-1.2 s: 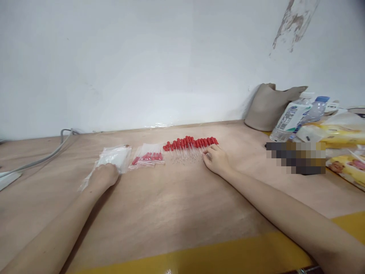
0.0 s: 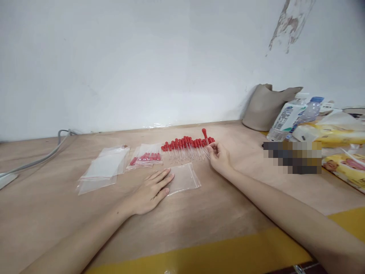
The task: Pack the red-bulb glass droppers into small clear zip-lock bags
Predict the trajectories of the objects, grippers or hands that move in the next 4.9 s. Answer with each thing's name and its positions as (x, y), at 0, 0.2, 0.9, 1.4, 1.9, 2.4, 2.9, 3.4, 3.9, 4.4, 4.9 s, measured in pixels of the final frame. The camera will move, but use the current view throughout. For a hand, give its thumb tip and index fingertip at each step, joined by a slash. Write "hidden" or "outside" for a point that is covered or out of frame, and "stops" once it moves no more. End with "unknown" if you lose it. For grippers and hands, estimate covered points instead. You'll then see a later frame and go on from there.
red-bulb glass dropper: (207, 142) (212, 150) (212, 159) (208, 161) (197, 171) (192, 176) (185, 181) (184, 184) (186, 187) stops
right hand: (208, 147)/(209, 146) (206, 157)/(215, 141) (204, 162)/(214, 145) (207, 158)/(212, 153) (204, 162)/(201, 160) (202, 173)/(202, 171) (197, 177)/(197, 180) (198, 180)/(202, 179) (197, 175)/(201, 172) (202, 148)/(201, 146) (202, 147)/(202, 143)

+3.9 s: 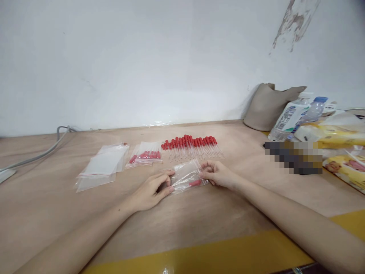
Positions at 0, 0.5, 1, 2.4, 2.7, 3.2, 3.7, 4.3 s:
red-bulb glass dropper: hidden hidden (204, 145) (196, 176) (194, 175) (187, 181) (183, 183) (183, 183)
left hand: (173, 187)/(170, 190) (174, 190)/(181, 179) (174, 190)/(181, 179) (174, 191)/(181, 177) (174, 190)/(181, 177) (175, 190)/(181, 177) (175, 190)/(181, 177) (174, 190)/(173, 187)
right hand: (197, 174)/(201, 171) (202, 147)/(201, 145) (202, 146)/(202, 142) (205, 175)/(204, 174) (202, 176)/(201, 175) (199, 180)/(201, 177) (199, 169)/(202, 178) (201, 146)/(201, 145)

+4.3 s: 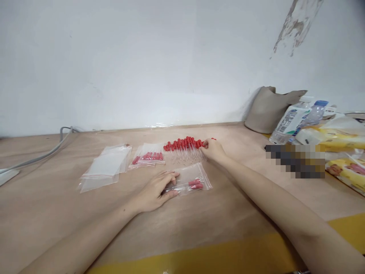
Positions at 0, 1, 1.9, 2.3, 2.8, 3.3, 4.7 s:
red-bulb glass dropper: hidden hidden (206, 164) (198, 175) (188, 180) stops

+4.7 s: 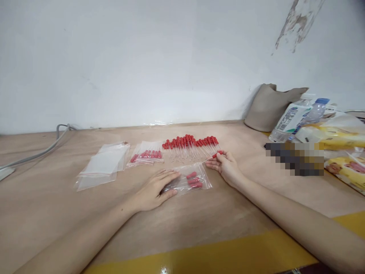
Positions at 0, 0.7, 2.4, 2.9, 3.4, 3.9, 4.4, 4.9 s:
red-bulb glass dropper: (209, 160) (196, 174) (183, 177) (183, 177) (183, 177) hidden hidden hidden
red-bulb glass dropper: hidden hidden hidden (206, 159) (195, 168) (191, 169) (187, 174) (183, 176)
right hand: (214, 153)/(219, 153) (204, 173)/(203, 170) unknown

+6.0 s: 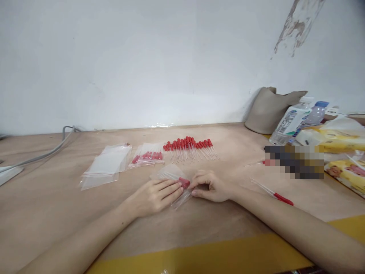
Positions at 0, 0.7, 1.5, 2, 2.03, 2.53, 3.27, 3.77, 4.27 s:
clear zip-lock bag: (176, 185) (146, 156) stops
clear zip-lock bag: hidden hidden (111, 163) (115, 162) (115, 162) (111, 162) (182, 184) stops
red-bulb glass dropper: (260, 163) (254, 165) (251, 163) (223, 150) (222, 149) (207, 147) hidden hidden hidden
red-bulb glass dropper: (274, 194) (274, 194) (264, 168) hidden hidden hidden hidden hidden hidden
red-bulb glass dropper: (273, 196) (273, 196) (265, 170) hidden hidden hidden hidden hidden hidden
red-bulb glass dropper: hidden hidden hidden hidden hidden hidden hidden (202, 149) (204, 158)
left hand: (174, 196)/(187, 190) (145, 160)/(147, 151) (114, 160)/(119, 149) (119, 161)/(109, 157) (119, 161)/(109, 156) (107, 161)/(100, 158) (174, 190)/(172, 177) (177, 200)/(182, 188) (175, 197)/(183, 183)
right hand: (194, 195)/(188, 192) (257, 192)/(261, 178) (260, 169)/(252, 165) (224, 152)/(221, 154) (222, 151)/(218, 153) (206, 151)/(200, 152) (203, 161)/(201, 160) (201, 150)/(201, 145) (205, 151)/(207, 139)

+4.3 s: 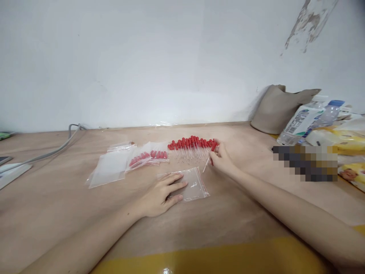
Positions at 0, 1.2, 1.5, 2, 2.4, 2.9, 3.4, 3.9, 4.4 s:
clear zip-lock bag: (187, 185) (187, 180) (187, 181) (186, 179) (189, 177) stops
red-bulb glass dropper: (209, 158) (198, 181) (193, 183) (189, 183) (189, 183) (189, 187) stops
red-bulb glass dropper: hidden hidden hidden hidden hidden hidden (207, 145) (215, 144) (214, 161)
left hand: (180, 197)/(188, 183) (182, 190)/(185, 176) (177, 194)/(184, 181) (179, 192)/(185, 179) (178, 191)/(184, 178) (178, 190)/(174, 189) (178, 191)/(183, 178) (179, 190)/(185, 178) (180, 189)/(186, 176)
right hand: (211, 151)/(213, 138) (208, 187)/(208, 179) (203, 184)/(203, 184) (200, 179)/(203, 179) (204, 174)/(208, 176) (209, 163)/(211, 161) (203, 143)/(204, 144) (212, 140)/(211, 137) (217, 155)/(222, 152)

